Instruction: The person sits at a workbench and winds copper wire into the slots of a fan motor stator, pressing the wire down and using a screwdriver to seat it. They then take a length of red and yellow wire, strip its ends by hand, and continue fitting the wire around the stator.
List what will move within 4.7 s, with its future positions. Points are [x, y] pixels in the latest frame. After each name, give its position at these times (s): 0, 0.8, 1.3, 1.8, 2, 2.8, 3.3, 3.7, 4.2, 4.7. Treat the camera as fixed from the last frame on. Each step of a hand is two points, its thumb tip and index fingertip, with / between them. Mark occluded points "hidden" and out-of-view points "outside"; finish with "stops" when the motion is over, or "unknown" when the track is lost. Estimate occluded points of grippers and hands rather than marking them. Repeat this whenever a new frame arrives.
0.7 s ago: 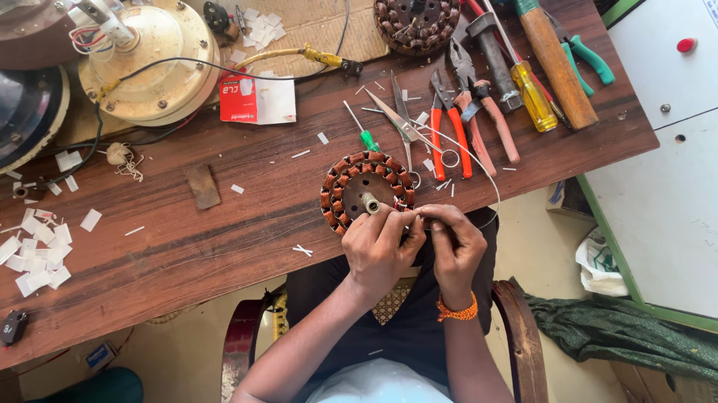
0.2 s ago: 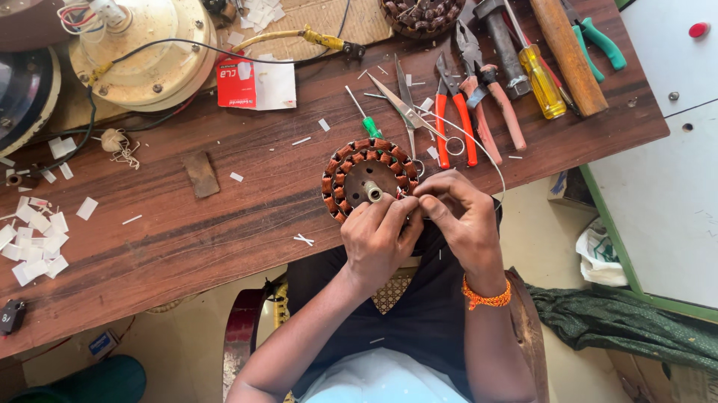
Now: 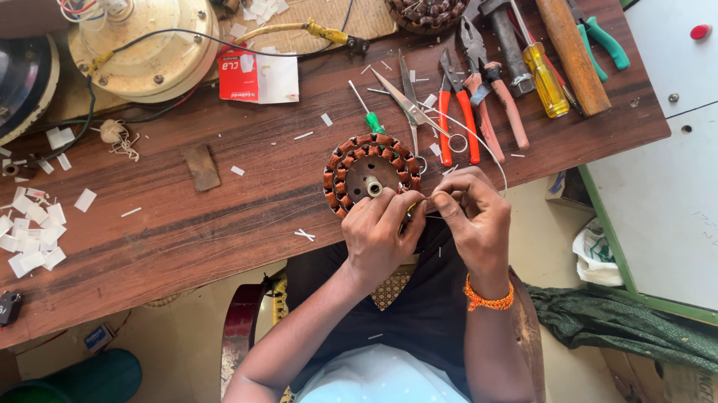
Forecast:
copper-wound fan stator with metal shaft: [371, 178] [352, 178] [352, 180] [373, 176] stops
left hand: [423, 203]/[416, 196] [394, 202]/[394, 191] [385, 210]/[397, 192] [421, 205]/[423, 193] [419, 210]/[421, 195] [418, 212]/[425, 195] [421, 209]/[423, 199] [414, 220]/[424, 198] [415, 213]/[422, 196] [415, 207]/[422, 195]
right hand: [435, 194]/[437, 191] [426, 208]/[414, 195] [423, 200]/[407, 208] [449, 208]/[439, 196] [446, 214]/[439, 203] [440, 204]/[441, 197] [446, 209]/[438, 198] [438, 205]/[431, 206] [446, 206]/[441, 196] [445, 210]/[431, 198]

